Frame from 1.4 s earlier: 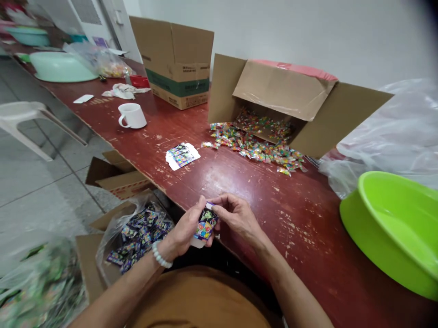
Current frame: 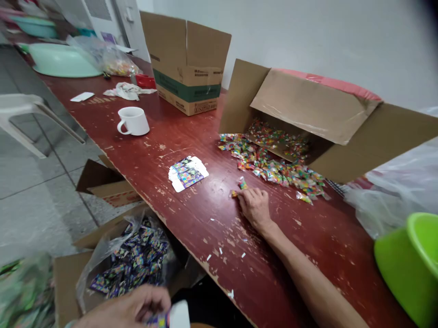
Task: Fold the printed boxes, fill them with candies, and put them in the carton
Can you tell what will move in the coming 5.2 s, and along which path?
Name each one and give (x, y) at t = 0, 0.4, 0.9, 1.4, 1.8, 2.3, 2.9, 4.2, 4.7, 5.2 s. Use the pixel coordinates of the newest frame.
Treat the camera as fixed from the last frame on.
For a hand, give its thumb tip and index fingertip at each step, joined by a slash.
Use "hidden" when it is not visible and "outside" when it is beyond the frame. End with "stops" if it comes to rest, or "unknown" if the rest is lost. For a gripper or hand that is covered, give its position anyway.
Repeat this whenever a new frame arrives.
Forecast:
purple printed candy box: hidden (202, 277) (205, 311) (208, 297) (205, 312) (199, 295) hidden hidden hidden hidden
purple printed candy box: (189, 174) (189, 174) (189, 174) (189, 174) (189, 174) (189, 174) (189, 174) (210, 288) (211, 268) (218, 276)
orange wrapped candy: (234, 194) (226, 246) (224, 269) hidden hidden hidden hidden hidden hidden hidden
green and orange wrapped candy: (243, 184) (252, 195) stops
right hand: (239, 193)/(237, 194) (242, 244)/(232, 241) (234, 289)/(221, 281) (238, 276)/(236, 251) (219, 285)/(214, 282) (210, 269)/(212, 273) (215, 274)/(215, 246) (227, 268)/(220, 239) (231, 264)/(225, 262) (235, 262)/(230, 258)

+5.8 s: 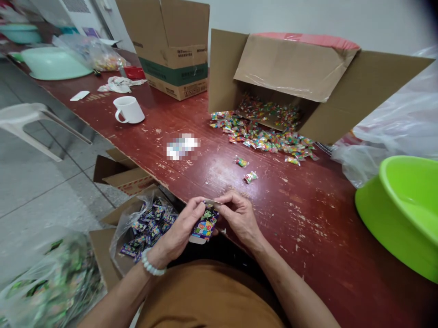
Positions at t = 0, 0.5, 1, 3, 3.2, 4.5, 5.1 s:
purple printed candy box: (204, 224) (206, 222) (204, 224) (189, 246) (190, 239) (193, 243) (189, 234)
left hand: (208, 205)/(209, 205) (203, 198)/(222, 210) (205, 199)/(218, 200) (201, 229)/(206, 227) (195, 211)/(209, 222) (193, 208)/(213, 208) (194, 210)/(205, 210)
right hand: (215, 202)/(215, 205) (208, 202)/(212, 204) (210, 213)/(205, 213) (203, 218)/(204, 227) (208, 211)/(209, 205) (197, 224)/(199, 222) (192, 259)/(195, 211)

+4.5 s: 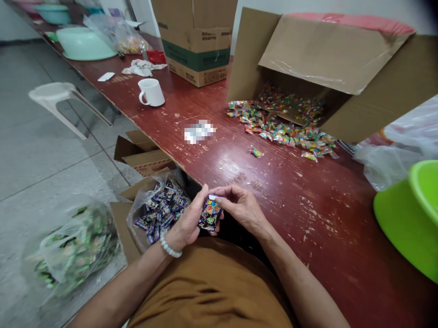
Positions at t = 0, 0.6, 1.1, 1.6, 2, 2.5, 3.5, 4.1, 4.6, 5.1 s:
purple printed candy box: (209, 213) (207, 205) (207, 203) (206, 206) (193, 219) hidden hidden hidden hidden hidden
purple printed candy box: (199, 132) (199, 132) (199, 132) (199, 132) (199, 132) (199, 132) (214, 143) (228, 202) (230, 190) (233, 203)
left hand: (208, 186)/(225, 189) (209, 189)/(219, 190) (211, 192)/(220, 189) (210, 192)/(215, 195) (194, 202)/(202, 205) (140, 199)/(140, 200) (213, 146)/(211, 147) (238, 207)/(243, 207) (243, 195)/(236, 189) (237, 192)/(234, 186)
right hand: (213, 198)/(214, 198) (206, 229)/(211, 188) (208, 219)/(210, 184) (207, 220)/(209, 186) (195, 236)/(194, 195) (219, 197)/(222, 178) (234, 182)/(233, 175) (241, 181)/(236, 171) (241, 182)/(238, 186) (243, 184)/(241, 187)

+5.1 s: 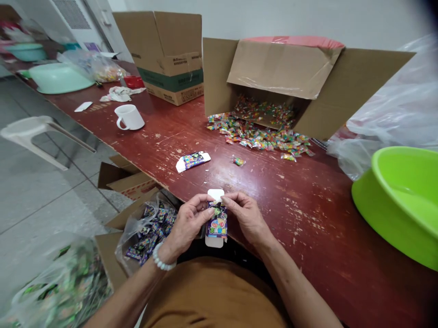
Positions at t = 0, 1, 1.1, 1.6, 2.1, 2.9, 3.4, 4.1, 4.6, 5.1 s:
purple printed candy box: (216, 220) (212, 220) (211, 222) (205, 247) (183, 233) (196, 228) (198, 225) (196, 228) (194, 230) (166, 233)
green and orange wrapped candy: (238, 161) (238, 161) (238, 161) (237, 160) (216, 195) hidden hidden hidden hidden hidden
left hand: (217, 208)/(216, 202) (209, 194)/(225, 197) (210, 195)/(224, 195) (208, 227)/(208, 229) (188, 238)/(193, 230) (200, 215)/(208, 210) (200, 204)/(207, 200) (190, 196)/(214, 197) (194, 198)/(214, 200) (168, 214)/(178, 207)
right hand: (222, 200)/(222, 202) (215, 198)/(218, 203) (215, 201)/(218, 208) (236, 161)/(237, 161) (216, 190)/(214, 192) (202, 211)/(199, 208) (200, 210)/(202, 209) (199, 214)/(204, 217) (200, 212)/(201, 219) (204, 214)/(205, 200)

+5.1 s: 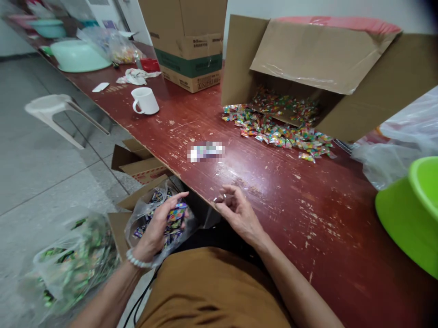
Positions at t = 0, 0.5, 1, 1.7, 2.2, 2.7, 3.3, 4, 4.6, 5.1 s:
purple printed candy box: (206, 151) (208, 149) (222, 165) (219, 214) (220, 215) (220, 214) (218, 226) (220, 223) (223, 219) (222, 209)
left hand: (180, 201)/(188, 196) (207, 153)/(199, 143) (221, 174)/(213, 158) (223, 227)/(234, 223) (218, 230)/(237, 223) (235, 219)/(236, 215) (238, 236)/(231, 234) (242, 247)/(229, 242) (236, 243)/(234, 230) (240, 228)/(233, 221)
right hand: (216, 206)/(218, 192) (229, 199)/(229, 194) (237, 186)/(239, 179) (226, 203)/(229, 181) (232, 205)/(230, 184) (231, 206)/(236, 182) (230, 220)/(233, 224) (229, 222)/(234, 225) (227, 225)/(231, 217) (234, 226)/(228, 202)

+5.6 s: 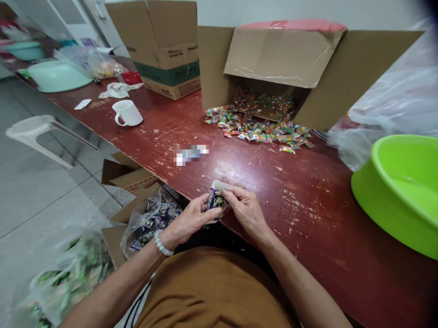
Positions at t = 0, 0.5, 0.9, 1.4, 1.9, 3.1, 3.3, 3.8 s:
purple printed candy box: (216, 200) (215, 200) (215, 204) (209, 220) (207, 213) (184, 246) (179, 236) (209, 220)
orange and yellow wrapped candy: hidden hidden hidden hidden hidden (279, 151) (269, 160) (225, 197)
left hand: (227, 212)/(227, 208) (218, 201)/(212, 195) (213, 202)/(209, 189) (213, 199)/(206, 193) (207, 187)/(223, 194) (181, 250)/(187, 238) (184, 240)/(191, 234) (218, 222)/(224, 209)
right hand: (220, 192)/(214, 195) (221, 194)/(221, 184) (221, 194)/(219, 187) (216, 199)/(217, 198) (213, 196)/(212, 196) (280, 154)/(277, 149) (275, 163)/(270, 152) (228, 200)/(224, 189)

